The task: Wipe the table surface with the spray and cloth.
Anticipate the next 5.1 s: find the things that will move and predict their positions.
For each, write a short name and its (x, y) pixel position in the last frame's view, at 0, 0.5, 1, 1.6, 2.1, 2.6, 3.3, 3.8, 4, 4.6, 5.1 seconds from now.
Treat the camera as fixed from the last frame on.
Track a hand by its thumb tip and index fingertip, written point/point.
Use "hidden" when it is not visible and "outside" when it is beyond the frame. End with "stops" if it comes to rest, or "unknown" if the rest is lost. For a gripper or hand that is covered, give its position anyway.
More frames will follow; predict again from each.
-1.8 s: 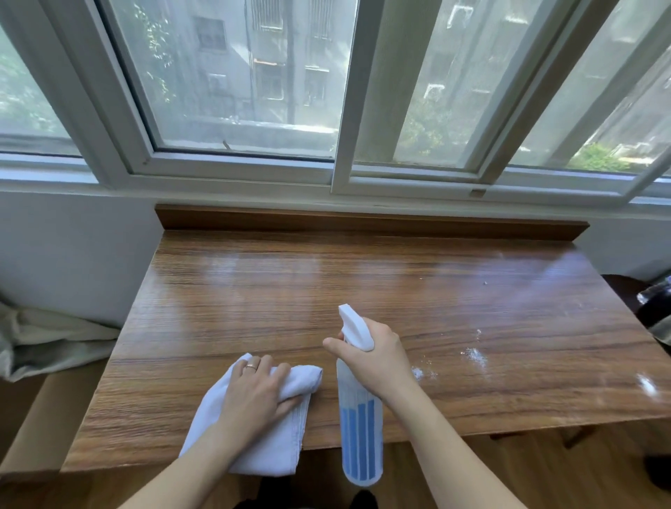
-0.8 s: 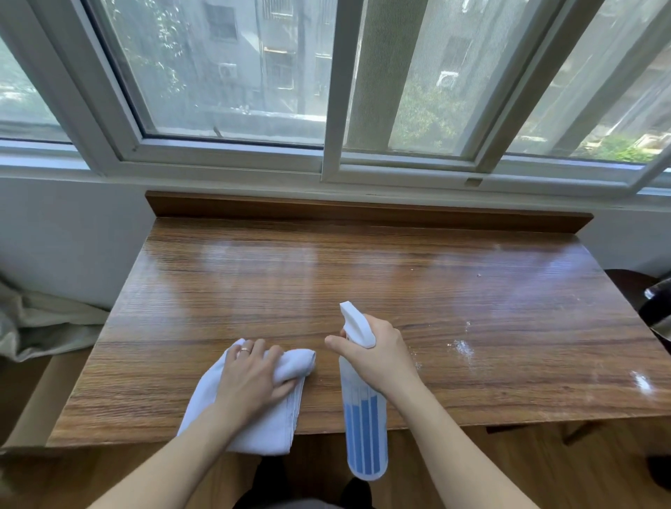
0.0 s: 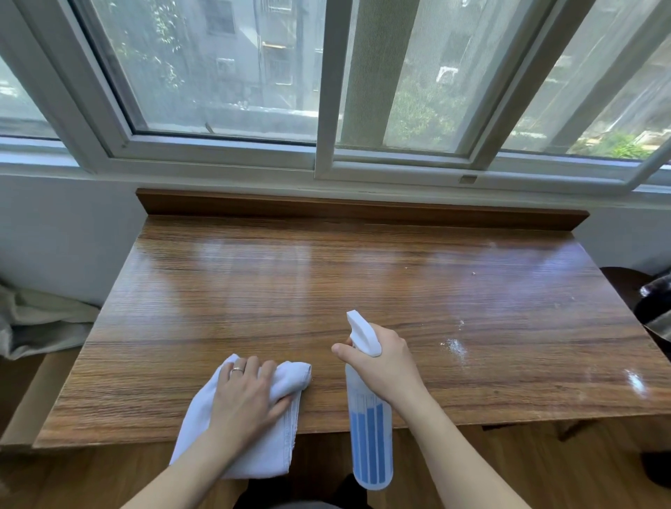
white folded cloth: (242, 418) (259, 360) (250, 420) (274, 352) (273, 395) (272, 396) (271, 395) (277, 376) (284, 361) (296, 324) (298, 312)
spray bottle with blue liquid: (369, 403) (378, 406) (372, 409) (378, 396) (388, 386) (383, 386) (381, 388) (377, 364) (384, 350) (405, 309) (397, 287)
left hand: (286, 392)/(261, 381) (291, 350)/(267, 333) (294, 398)/(273, 383) (311, 337)/(285, 330) (314, 377)/(294, 365) (314, 380)/(295, 367) (314, 381)/(292, 368) (320, 360)/(296, 352) (325, 344)/(301, 338) (331, 307)/(308, 299) (330, 295)/(309, 288)
right hand: (335, 341)/(356, 351) (341, 345)/(365, 354) (334, 348)/(357, 357) (345, 339)/(366, 347) (349, 334)/(370, 339) (343, 334)/(364, 339) (343, 336)/(370, 343) (341, 312)/(365, 319) (347, 300)/(370, 306) (367, 267)/(386, 274) (362, 250)/(378, 257)

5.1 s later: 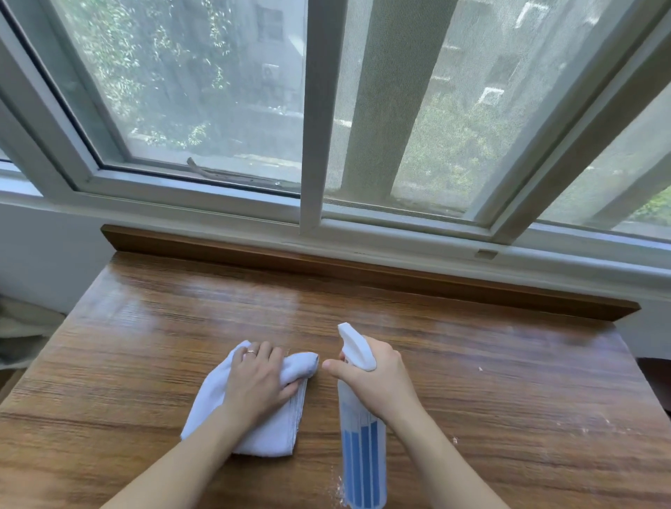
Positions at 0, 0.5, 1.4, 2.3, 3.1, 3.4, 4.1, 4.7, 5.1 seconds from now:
white folded cloth: (252, 401) (259, 380) (269, 345) (279, 313) (277, 330) (283, 309) (283, 322) (277, 359) (278, 356)
spray bottle with blue liquid: (362, 420) (359, 398) (359, 383) (362, 367) (361, 358) (365, 360) (359, 357) (364, 360) (366, 371)
left hand: (295, 381)/(273, 369) (301, 365)/(278, 355) (306, 340)/(285, 323) (315, 299)/(290, 296) (315, 324)/(295, 311) (316, 299)/(296, 295) (318, 309)/(300, 304) (315, 346)/(300, 338) (319, 343)/(298, 335)
right hand: (324, 359)/(347, 365) (325, 343)/(345, 350) (327, 331)/(347, 337) (330, 318)/(352, 326) (332, 311)/(349, 319) (336, 311)/(356, 321) (331, 312)/(347, 318) (339, 311)/(354, 319) (339, 321)/(354, 328)

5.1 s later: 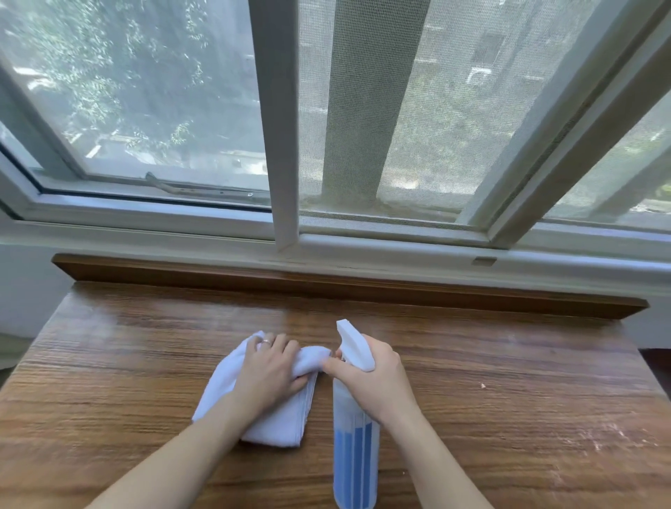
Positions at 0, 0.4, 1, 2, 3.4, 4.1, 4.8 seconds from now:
white folded cloth: (260, 391) (273, 343) (248, 447) (243, 487) outside outside outside
spray bottle with blue liquid: (355, 419) (372, 427) (353, 471) outside outside outside outside
left hand: (305, 373)/(283, 365) (303, 337)/(284, 323) (296, 420)/(273, 410) (298, 459)/(269, 444) outside outside outside
right hand: (323, 361)/(340, 366) (337, 364)/(358, 372) (312, 400)/(340, 406) (327, 489)/(356, 490) outside outside outside

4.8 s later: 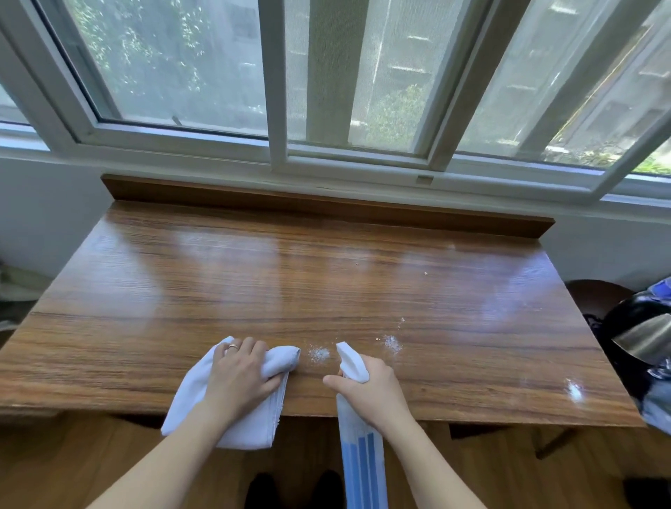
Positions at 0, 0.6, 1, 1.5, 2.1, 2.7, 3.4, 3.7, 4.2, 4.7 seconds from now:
white folded cloth: (232, 395) (231, 394) (243, 395) (282, 355) (282, 381) (287, 349) (298, 354) (301, 349) (302, 370) (307, 336)
spray bottle with blue liquid: (360, 434) (356, 455) (355, 444) (369, 416) (374, 396) (377, 391) (378, 387) (383, 386) (383, 378) (387, 373)
left hand: (280, 373)/(254, 369) (279, 371)/(254, 365) (292, 372)/(268, 365) (324, 333)/(298, 329) (328, 363)/(305, 355) (329, 328)/(302, 328) (337, 331)/(312, 330) (341, 328)/(317, 327) (345, 348)/(322, 345) (343, 325)/(323, 316)
right hand: (324, 375)/(347, 386) (318, 396)/(345, 404) (320, 384)/(343, 391) (337, 359)/(358, 368) (345, 343)/(360, 353) (349, 338)/(369, 349) (349, 335)/(366, 345) (356, 335)/(371, 344) (357, 330)/(372, 338) (360, 326)/(375, 335)

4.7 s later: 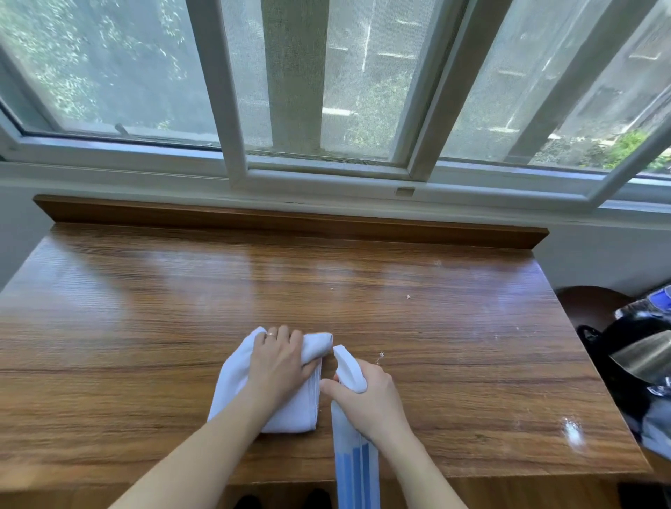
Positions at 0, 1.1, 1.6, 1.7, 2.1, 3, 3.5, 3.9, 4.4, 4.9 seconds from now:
white folded cloth: (270, 382) (267, 393) (262, 406) (262, 387) (266, 351) (269, 356) (275, 333) (272, 347) (274, 331) (275, 339)
spray bottle with blue liquid: (354, 441) (365, 432) (353, 403) (350, 393) (339, 371) (355, 348) (357, 338) (354, 332) (351, 327) (354, 321)
left hand: (313, 365)/(290, 356) (312, 366)/(286, 364) (311, 377)/(286, 374) (310, 360)/(285, 360) (304, 331)/(284, 332) (314, 338)/(290, 335) (312, 328)/(289, 312) (314, 332)/(290, 321) (301, 328)/(284, 306) (308, 327)/(291, 311)
right hand: (324, 382)/(343, 390) (328, 377)/(349, 382) (321, 352)/(339, 359) (318, 343)/(338, 352) (309, 323)/(326, 330) (321, 301)/(339, 305) (322, 290)/(338, 295) (321, 285)/(340, 291) (321, 281)/(335, 287) (324, 273)/(342, 283)

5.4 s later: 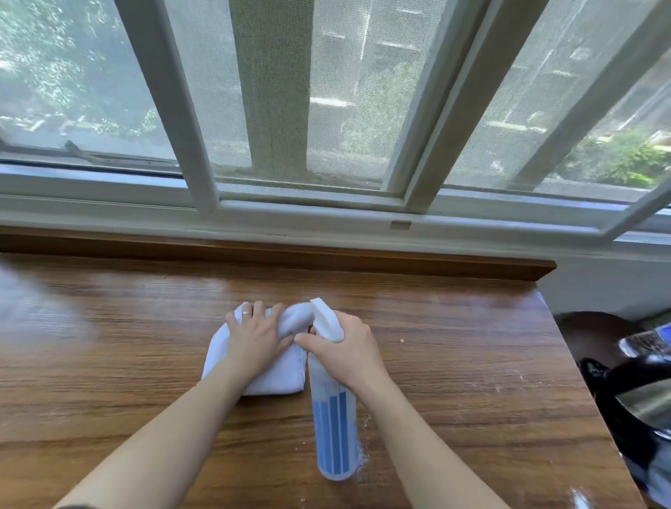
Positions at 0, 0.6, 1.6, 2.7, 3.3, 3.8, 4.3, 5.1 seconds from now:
white folded cloth: (259, 351) (255, 366) (264, 324) (251, 375) (255, 338) (259, 336) (296, 302) (296, 324)
spray bottle with blue liquid: (332, 391) (333, 383) (331, 365) (346, 391) (362, 408) (364, 399) (370, 382) (363, 375)
left hand: (293, 332)/(271, 322) (293, 347)/(273, 333) (293, 311)/(276, 296) (288, 353)/(267, 339) (285, 325)/(265, 311) (285, 328)/(268, 314) (323, 282)/(308, 267) (328, 310)/(312, 299)
right hand: (297, 337)/(316, 342) (301, 328)/(318, 334) (301, 315)/(316, 322) (315, 331)/(329, 341) (333, 344)/(352, 354) (334, 338)/(356, 349) (341, 329)/(359, 338) (336, 323)/(351, 330)

